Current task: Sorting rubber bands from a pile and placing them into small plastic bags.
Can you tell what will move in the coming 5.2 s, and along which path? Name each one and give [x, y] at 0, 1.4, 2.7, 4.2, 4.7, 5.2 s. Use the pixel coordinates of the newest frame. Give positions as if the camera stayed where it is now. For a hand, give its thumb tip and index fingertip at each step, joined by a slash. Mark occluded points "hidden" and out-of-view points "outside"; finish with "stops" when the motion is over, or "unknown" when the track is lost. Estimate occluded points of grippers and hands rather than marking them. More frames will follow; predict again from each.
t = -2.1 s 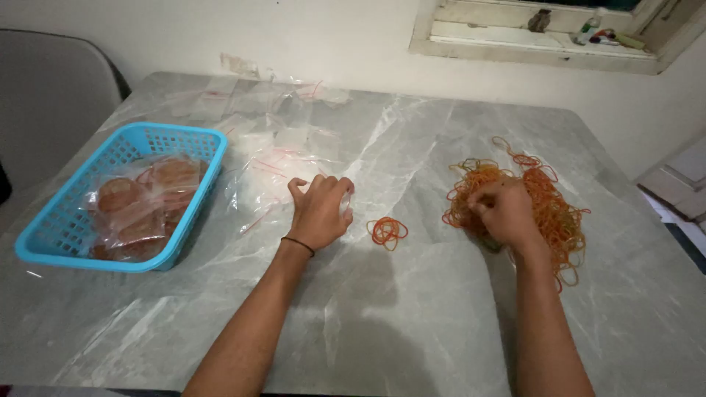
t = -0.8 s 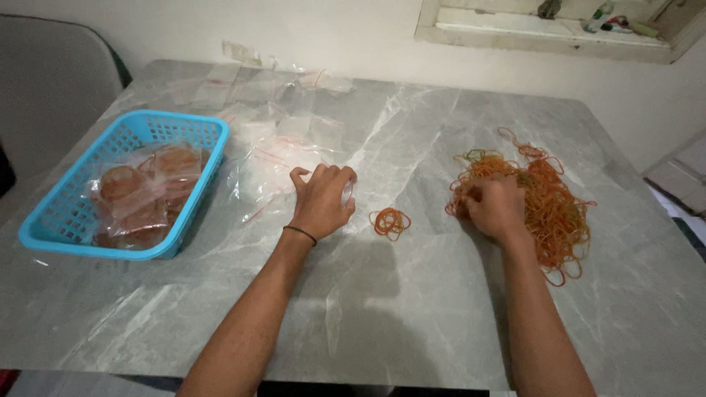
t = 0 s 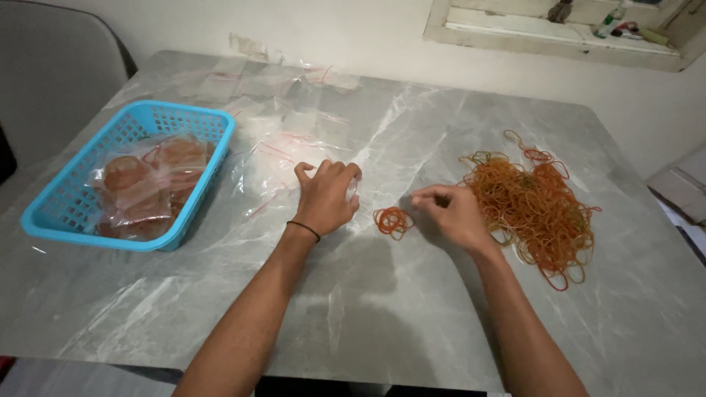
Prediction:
dark green rubber band: hidden hidden hidden [410, 216] [402, 205] [400, 203]
right hand: [416, 199]/[411, 193] [489, 177]/[490, 176] [392, 220]/[391, 213] [421, 198]/[406, 192] [426, 209]/[398, 193] [400, 205]/[400, 201]

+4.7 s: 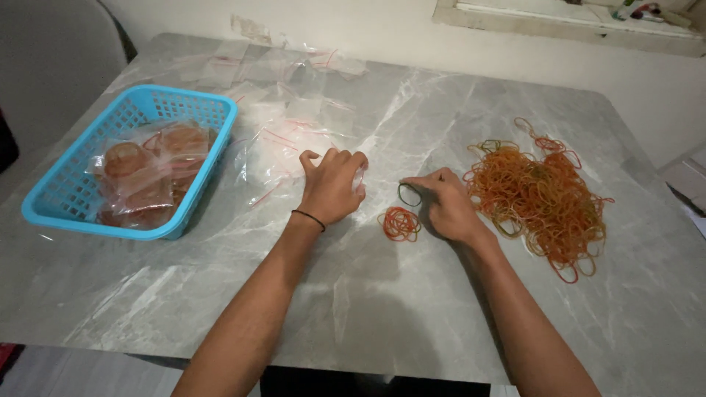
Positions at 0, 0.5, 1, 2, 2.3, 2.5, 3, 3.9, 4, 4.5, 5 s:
right hand: [434, 200]/[405, 183] [407, 195]/[407, 192] [429, 190]/[423, 181] [416, 208]/[410, 207] [423, 195]/[421, 192] [418, 181]/[418, 175] [398, 227]/[396, 222] [418, 218]/[415, 215] [414, 224]/[414, 219] [423, 201]/[421, 193] [421, 200]/[413, 199]

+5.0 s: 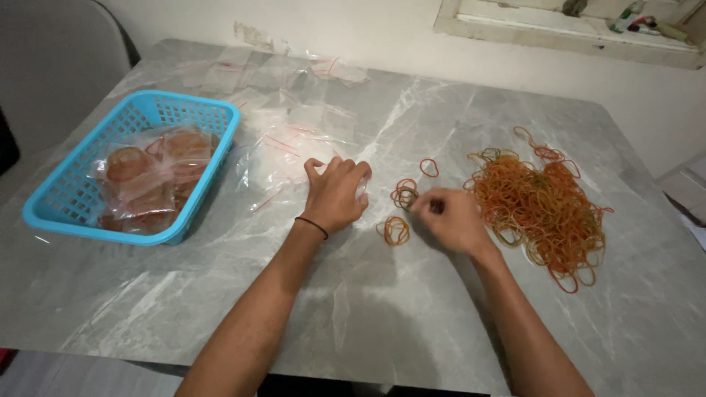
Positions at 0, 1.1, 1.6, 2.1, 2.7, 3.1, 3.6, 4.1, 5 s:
small clear plastic bag: [362, 186] [362, 188] [361, 188] [363, 189] [361, 188] [361, 188] [363, 190] [367, 195] [373, 199]
red rubber band: [429, 168] [429, 168] [429, 168] [429, 168] [429, 168] [429, 168] [429, 168] [428, 167] [407, 204]
red rubber band: [396, 230] [396, 230] [396, 230] [396, 230] [396, 230] [396, 230] [396, 208] [386, 232] [386, 232]
yellow rubber band: hidden [387, 242] [396, 219] [377, 195] [378, 193] [385, 204] stops
left hand: [363, 197]/[365, 180] [364, 198]/[366, 182] [363, 198]/[364, 181] [364, 200]/[365, 183] [365, 198]/[364, 182] [363, 197]/[363, 181] [366, 203]/[366, 184] [369, 206]/[371, 188] [373, 208]/[381, 195]
right hand: [421, 208]/[412, 207] [416, 203]/[405, 197] [408, 217]/[401, 213] [428, 189]/[429, 180] [394, 219]/[374, 201] [403, 230]/[393, 219] [416, 202]/[412, 197] [418, 194]/[421, 172] [415, 202]/[411, 196]

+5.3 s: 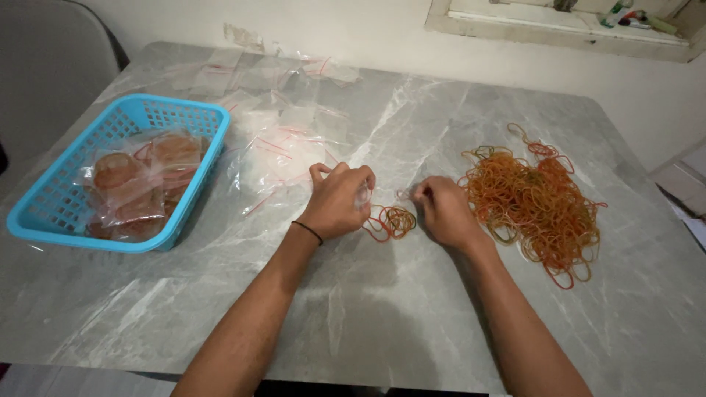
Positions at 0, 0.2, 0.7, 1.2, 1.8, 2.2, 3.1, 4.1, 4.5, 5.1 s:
small clear plastic bag: [363, 195] [368, 196] [381, 198] [384, 199] [386, 203] [374, 190] [385, 194] [366, 190] [386, 203] [389, 198]
red rubber band: [406, 195] [410, 194] [391, 198] [386, 198] [386, 200] [377, 189] hidden hidden hidden hidden
left hand: [367, 209]/[370, 191] [372, 210]/[371, 190] [386, 212]/[383, 191] [393, 215]/[383, 192] [400, 213]/[387, 193] [394, 205]/[378, 181] [392, 212]/[388, 186] [375, 203]/[371, 179] [393, 216]/[393, 192] [410, 217]/[396, 179]
right hand: [415, 196]/[418, 197] [418, 189]/[419, 188] [401, 195]/[402, 191] [392, 195]/[393, 186] [395, 201]/[395, 191] [411, 193]/[402, 186] [398, 226]/[377, 204] [407, 200]/[404, 194] [401, 200]/[401, 193] [413, 184]/[408, 176]

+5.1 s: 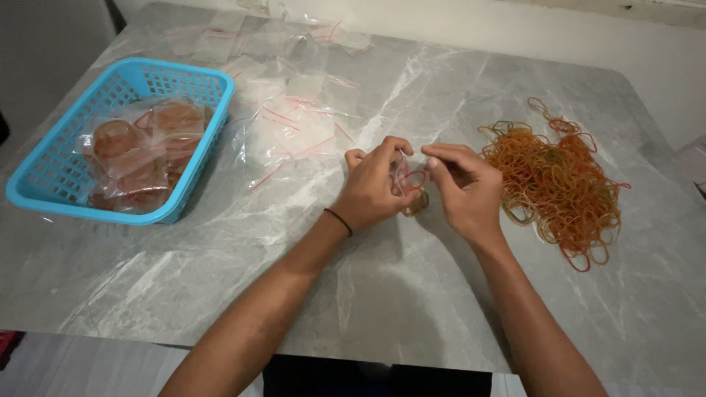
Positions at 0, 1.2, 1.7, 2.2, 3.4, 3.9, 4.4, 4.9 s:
small clear plastic bag: [402, 174] [391, 163] [380, 156] [382, 159] [400, 179] [389, 165] [386, 163] [393, 174]
left hand: [423, 195]/[410, 154] [409, 184]/[399, 138] [405, 177]/[387, 133] [397, 183]/[392, 139] [408, 183]/[406, 159] [414, 183]/[395, 150] [401, 185]/[393, 150] [404, 186]/[401, 159]
right hand: [429, 159]/[425, 151] [431, 161]/[418, 151] [412, 203]/[411, 197] [427, 177]/[430, 165] [421, 175]/[422, 168] [434, 153]/[427, 152] [416, 192]/[418, 192] [405, 186]/[408, 181]

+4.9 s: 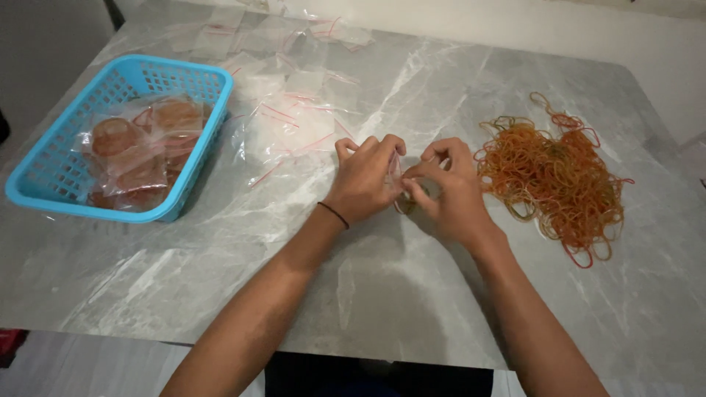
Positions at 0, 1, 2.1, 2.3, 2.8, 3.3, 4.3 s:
small clear plastic bag: [394, 170] [382, 153] [395, 170] [399, 170] [391, 160] [375, 149] [397, 169]
dark green rubber band: [418, 193] [418, 193] [418, 193] [418, 193] [418, 193] [418, 194] [415, 169]
yellow rubber band: hidden hidden [418, 163] [418, 163] [393, 162] hidden hidden
left hand: [404, 182]/[401, 155] [407, 175]/[392, 138] [406, 187]/[402, 154] [407, 183]/[403, 155] [414, 179]/[397, 147] [389, 166]/[381, 134] [400, 187]/[403, 154]
right hand: [406, 182]/[408, 177] [424, 183]/[418, 172] [431, 156]/[435, 157] [432, 158]/[436, 157] [426, 153]/[422, 151] [423, 187]/[427, 185] [427, 168]/[431, 161]

